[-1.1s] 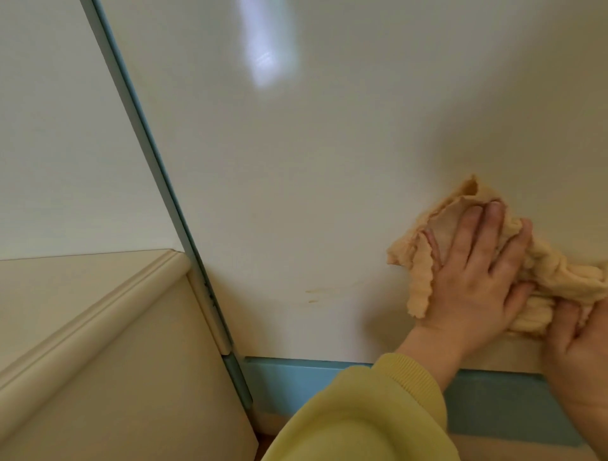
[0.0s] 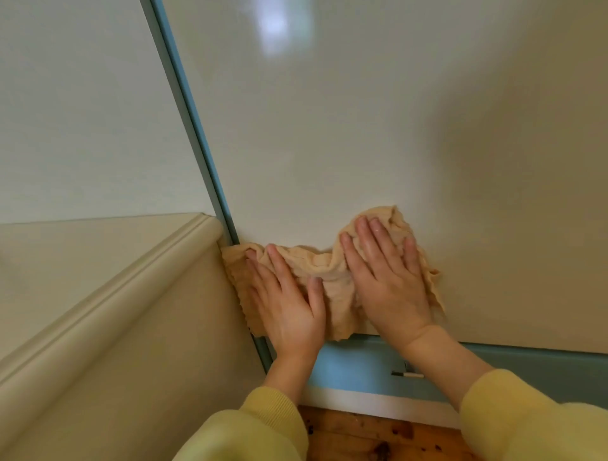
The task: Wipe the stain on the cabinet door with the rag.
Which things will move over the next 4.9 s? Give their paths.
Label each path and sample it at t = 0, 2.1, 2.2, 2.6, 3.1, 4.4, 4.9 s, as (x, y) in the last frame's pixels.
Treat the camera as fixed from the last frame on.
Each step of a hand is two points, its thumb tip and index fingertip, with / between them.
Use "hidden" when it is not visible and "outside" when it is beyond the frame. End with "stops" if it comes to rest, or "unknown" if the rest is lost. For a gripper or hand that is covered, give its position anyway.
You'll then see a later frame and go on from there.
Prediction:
beige ribbed rag: (331, 274) hidden (428, 336) (336, 324) (306, 334) (289, 165) outside

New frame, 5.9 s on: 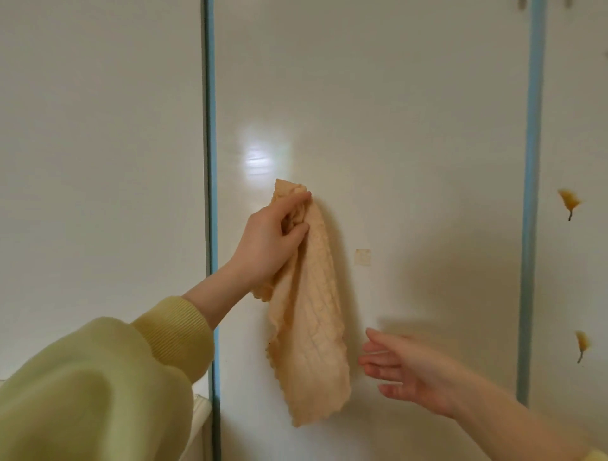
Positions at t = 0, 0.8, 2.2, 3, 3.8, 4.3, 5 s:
beige ribbed rag: (304, 309) (345, 328) (387, 358) (368, 324) (355, 134) outside outside
left hand: (302, 220)/(311, 186) (317, 246)/(308, 243) (289, 293)/(283, 290) (294, 270)/(274, 268) (255, 71)/(252, 84) outside outside
right hand: (363, 333)/(362, 349) (397, 353)/(392, 362) (467, 294)/(460, 289) (462, 261)/(459, 255) (487, 96)/(486, 124) outside outside

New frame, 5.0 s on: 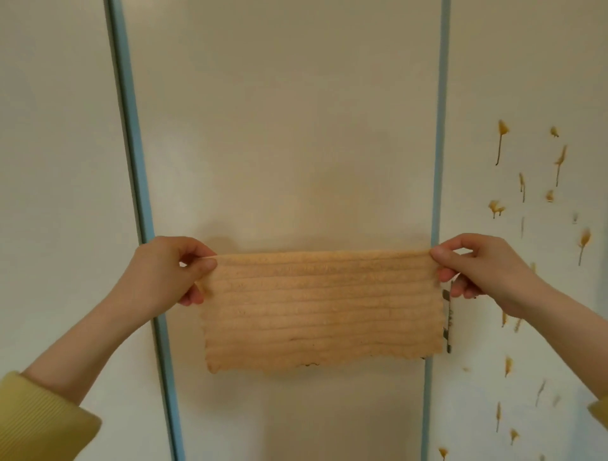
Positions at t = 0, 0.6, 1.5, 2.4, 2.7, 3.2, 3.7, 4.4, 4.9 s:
beige ribbed rag: (325, 309) (463, 248) (541, 156) (517, 132) (511, 134) (519, 134) (555, 143) (547, 180) (518, 199)
left hand: (213, 256)/(218, 261) (362, 208)/(362, 210) (481, 114)/(483, 114) (526, 100)/(511, 88) (494, 117)/(496, 108) (532, 132)/(513, 95) (567, 142)/(559, 103) (552, 181)/(544, 147) (524, 202)/(517, 168)
right hand: (429, 248)/(431, 253) (574, 189)/(574, 197) outside (576, 97)/(580, 99) (553, 112)/(546, 109) (548, 121)/(557, 89) (579, 130)/(593, 103) (574, 172)/(589, 154) (549, 190)/(563, 173)

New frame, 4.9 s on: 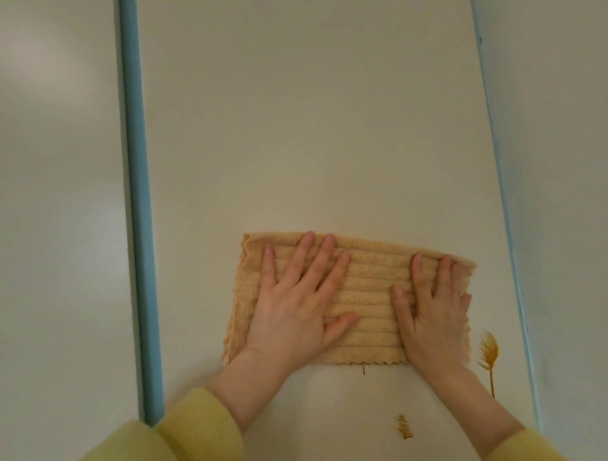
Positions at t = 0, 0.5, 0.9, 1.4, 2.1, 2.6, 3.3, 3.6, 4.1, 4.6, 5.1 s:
beige ribbed rag: (351, 302) (275, 333) (259, 338) (287, 332) (445, 315) (453, 381) (348, 415) (317, 425) outside outside outside
left hand: (353, 310)/(337, 251) (268, 342)/(253, 277) (263, 344)/(248, 279) (299, 340)/(273, 277) (443, 323)/(413, 270) (449, 398)/(436, 338) (341, 430)/(335, 361) (315, 435)/(303, 363) outside/(300, 417) outside/(353, 455) outside/(425, 441)
right hand: (396, 285)/(419, 252) (319, 306)/(349, 262) (303, 305)/(348, 267) (330, 296)/(366, 256) (464, 289)/(485, 255) (483, 364)/(507, 346) (382, 391)/(418, 359) (351, 389)/(391, 356) (353, 421)/(380, 371) (408, 451)/(423, 405) (477, 448)/(491, 404)

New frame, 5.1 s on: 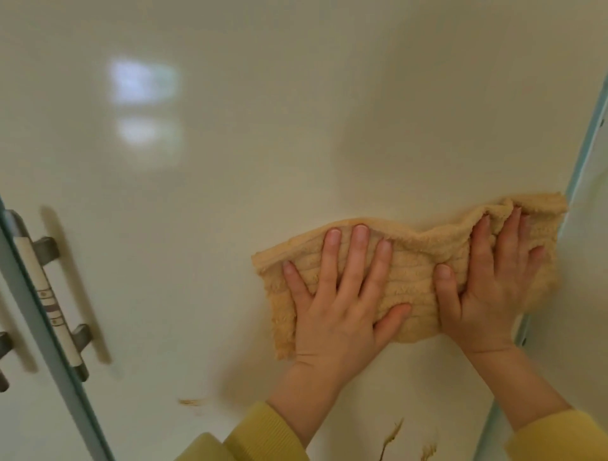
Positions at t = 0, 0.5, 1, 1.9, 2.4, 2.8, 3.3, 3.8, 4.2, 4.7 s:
beige ribbed rag: (410, 283) (426, 297) (368, 322) (238, 364) (283, 374) (348, 384) (387, 421) outside outside (232, 452)
left hand: (404, 295)/(376, 234) (417, 317)/(414, 254) (361, 343)/(364, 282) (240, 385)/(200, 330) (285, 407)/(244, 357) (354, 413)/(325, 365) (390, 449)/(385, 405) outside/(338, 451) outside outside/(218, 427)
right hand: (445, 254)/(488, 207) (475, 289)/(525, 269) (415, 320)/(471, 299) (264, 362)/(303, 309) (307, 366)/(341, 324) (373, 383)/(411, 338) (411, 432)/(452, 391) outside outside outside/(266, 415)

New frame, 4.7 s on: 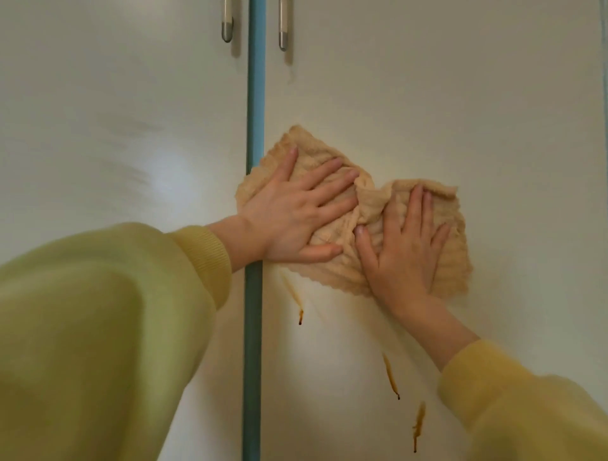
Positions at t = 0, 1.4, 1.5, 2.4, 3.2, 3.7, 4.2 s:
beige ribbed rag: (359, 223) (423, 366) (444, 370) (551, 448) (360, 439) outside outside
left hand: (340, 243)/(347, 191) (422, 400)/(403, 335) (442, 400)/(426, 334) outside/(562, 423) outside/(362, 403) outside outside
right hand: (359, 225)/(391, 190) (425, 363)/(422, 319) (447, 367)/(446, 324) outside/(584, 431) (377, 442)/(402, 400) outside outside

